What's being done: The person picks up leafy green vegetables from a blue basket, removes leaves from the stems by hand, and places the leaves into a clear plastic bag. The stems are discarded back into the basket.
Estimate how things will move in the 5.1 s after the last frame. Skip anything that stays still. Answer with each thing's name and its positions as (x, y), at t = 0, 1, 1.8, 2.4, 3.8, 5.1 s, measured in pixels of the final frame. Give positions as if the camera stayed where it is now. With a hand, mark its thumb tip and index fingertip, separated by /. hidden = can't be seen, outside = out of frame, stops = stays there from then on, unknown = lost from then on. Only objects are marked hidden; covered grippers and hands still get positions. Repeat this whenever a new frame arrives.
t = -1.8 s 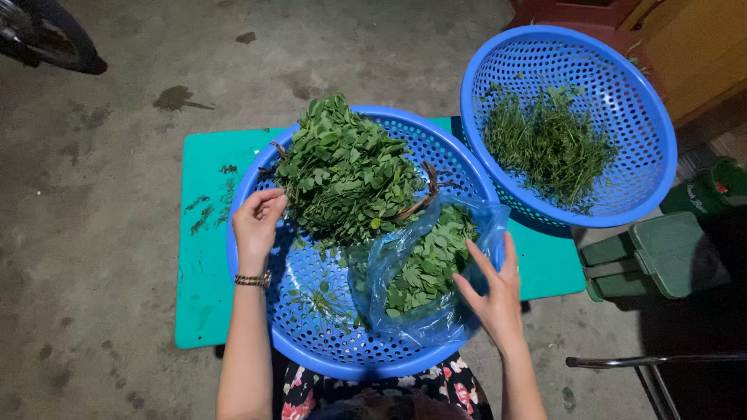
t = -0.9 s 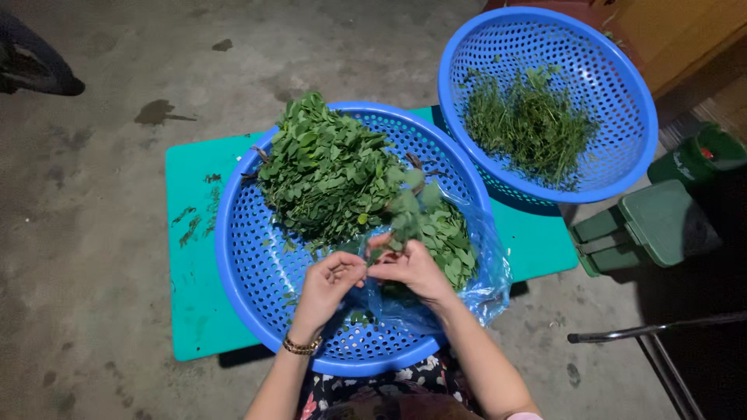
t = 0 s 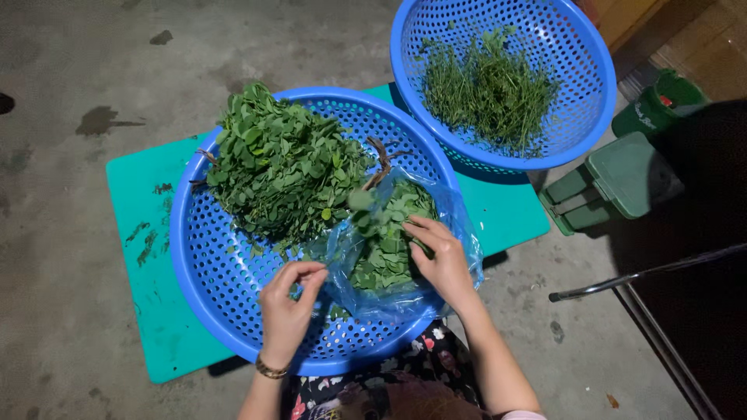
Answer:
leafy green sprig: (376, 231) (381, 256) (349, 269) hidden hidden hidden
leafy green sprig: hidden hidden hidden hidden (343, 238) (351, 270)
left hand: (321, 274)/(319, 269) (332, 276)/(331, 272) (294, 286)/(292, 282) (260, 318)/(263, 304) (314, 261)/(319, 261) (334, 283)/(329, 276)
right hand: (412, 246)/(409, 227) (410, 248)/(411, 241) (376, 268)/(379, 261) (388, 249)/(385, 231) (340, 245)/(338, 233) (356, 277)/(356, 271)

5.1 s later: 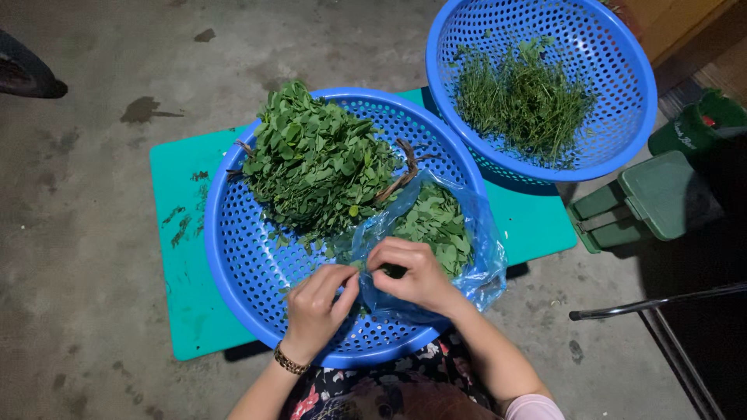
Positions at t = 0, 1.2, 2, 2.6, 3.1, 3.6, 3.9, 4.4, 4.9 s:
leafy green sprig: hidden (313, 196) (383, 257) (312, 297) hidden hidden hidden hidden hidden
leafy green sprig: hidden hidden hidden hidden hidden (280, 178) (270, 168) (372, 250) (359, 264)
left hand: (354, 278)/(350, 271) (289, 227)/(292, 220) (359, 268)/(359, 264) (293, 314)/(296, 305) (264, 213)/(264, 207) (253, 205)/(248, 194) (247, 231)/(245, 220) (320, 258)/(317, 255) (335, 279)/(326, 275)
right hand: (376, 275)/(377, 269) (414, 243)/(415, 235) (370, 266)/(364, 257) (445, 238)/(439, 221) (439, 231)/(438, 225) (425, 238)/(425, 231) (412, 242)/(412, 234) (391, 264)/(398, 258) (345, 280)/(347, 266)

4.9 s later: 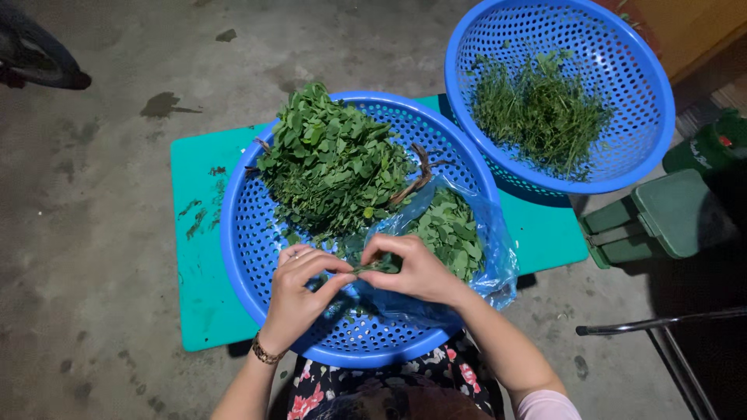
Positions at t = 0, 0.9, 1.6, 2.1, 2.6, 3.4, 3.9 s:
leafy green sprig: (378, 265) (363, 256) (293, 279) hidden hidden hidden hidden
left hand: (354, 278)/(345, 273) (328, 269)/(319, 270) (268, 284)/(262, 283) (306, 286)/(300, 271) (284, 202)/(281, 199) (302, 195)/(294, 189) (296, 215)/(294, 206)
right hand: (364, 279)/(366, 266) (428, 243)/(424, 230) (461, 251)/(465, 248) (469, 231)/(466, 221) (458, 241)/(458, 228) (442, 251)/(441, 241) (436, 252)/(435, 242)

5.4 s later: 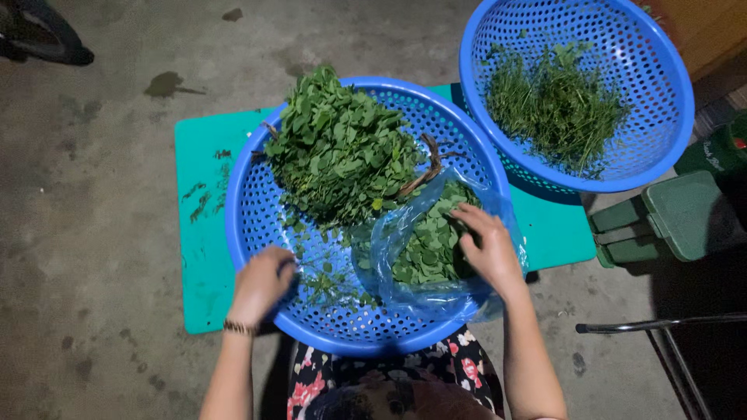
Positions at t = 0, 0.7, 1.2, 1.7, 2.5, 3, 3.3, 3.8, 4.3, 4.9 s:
small bunch of loose green leaves: (291, 218) (279, 215) (389, 234) (436, 237) (445, 232) (451, 239) (438, 240) (435, 243) (425, 238) hidden
left hand: (293, 267)/(291, 256) (295, 229)/(290, 223) (367, 234)/(367, 224) (422, 235)/(420, 231) (424, 225)/(424, 218) (345, 272)/(322, 234) (425, 262)/(424, 252) (421, 254)/(417, 250) (404, 254)/(401, 253) (383, 263)/(380, 264)
right hand: (463, 234)/(454, 210) (446, 239)/(444, 231) (419, 257)/(414, 241) (444, 249)/(446, 236) (449, 246)/(454, 235) (463, 237)/(455, 227) (450, 240)/(438, 225) (428, 253)/(435, 229) (423, 243)/(428, 227) (437, 243)/(435, 231)

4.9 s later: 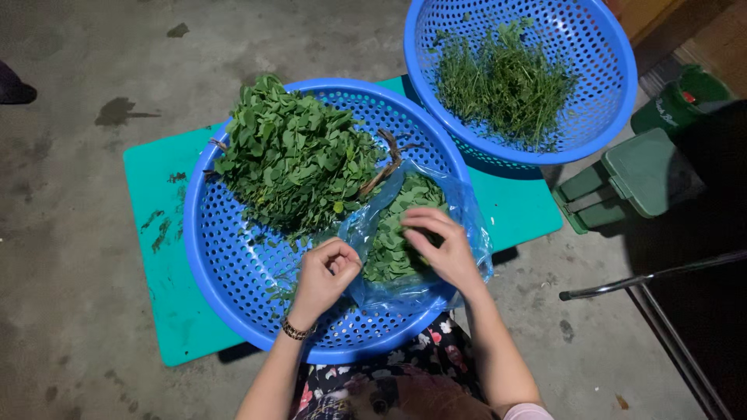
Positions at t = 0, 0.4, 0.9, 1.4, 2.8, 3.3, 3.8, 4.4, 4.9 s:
leafy green sprig: hidden hidden hidden (272, 177) (377, 252) hidden hidden hidden hidden
large leafy green sprig: hidden hidden hidden hidden hidden hidden (287, 156) (281, 132) (278, 106)
left hand: (357, 263)/(355, 264) (358, 265)/(354, 267) (283, 284)/(284, 286) (255, 191)/(250, 192) (346, 272)/(347, 275) (273, 271)/(269, 253) (268, 196)/(262, 188) (239, 180)/(248, 176) (247, 173)/(256, 164)
right hand: (408, 236)/(404, 223) (417, 221)/(415, 216) (430, 230)/(434, 224) (420, 238)/(423, 220) (387, 246)/(389, 237) (424, 239)/(419, 212) (423, 234)/(425, 227) stops

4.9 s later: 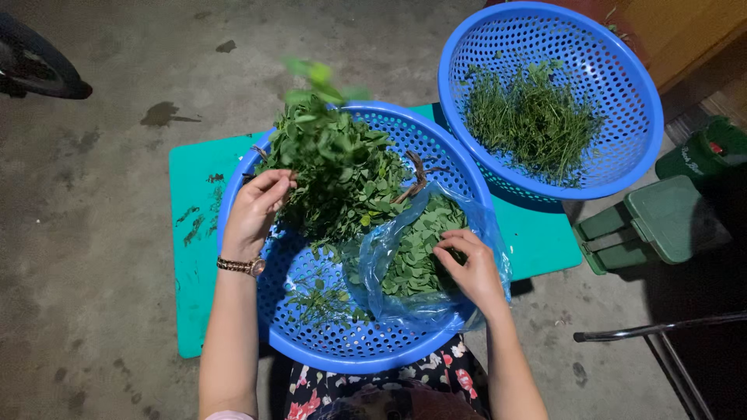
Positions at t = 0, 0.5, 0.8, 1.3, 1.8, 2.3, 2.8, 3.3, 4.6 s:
translucent blue plastic bag of leaves: (433, 257) (433, 257) (433, 257) (433, 257) (433, 257) (433, 257) (430, 266) (412, 251) (416, 251)
large leafy green sprig: (321, 123) (392, 171) (433, 200) (431, 210) (436, 232) (431, 231) (424, 228) (408, 233) (429, 239)
left hand: (286, 180)/(294, 172) (352, 215)/(358, 208) (378, 251)/(385, 246) (391, 247)/(386, 243) (387, 274)/(379, 274) (365, 275)/(362, 274) (387, 262)/(385, 254) (350, 201)/(347, 198) (365, 260)/(363, 258)
right hand: (440, 251)/(441, 247) (416, 235)/(411, 222) (411, 234)/(395, 201) (406, 244)/(405, 235) (412, 257)/(414, 247) (467, 242)/(469, 232) (413, 270)/(411, 268) (419, 260)/(405, 241) (417, 248)/(419, 240)

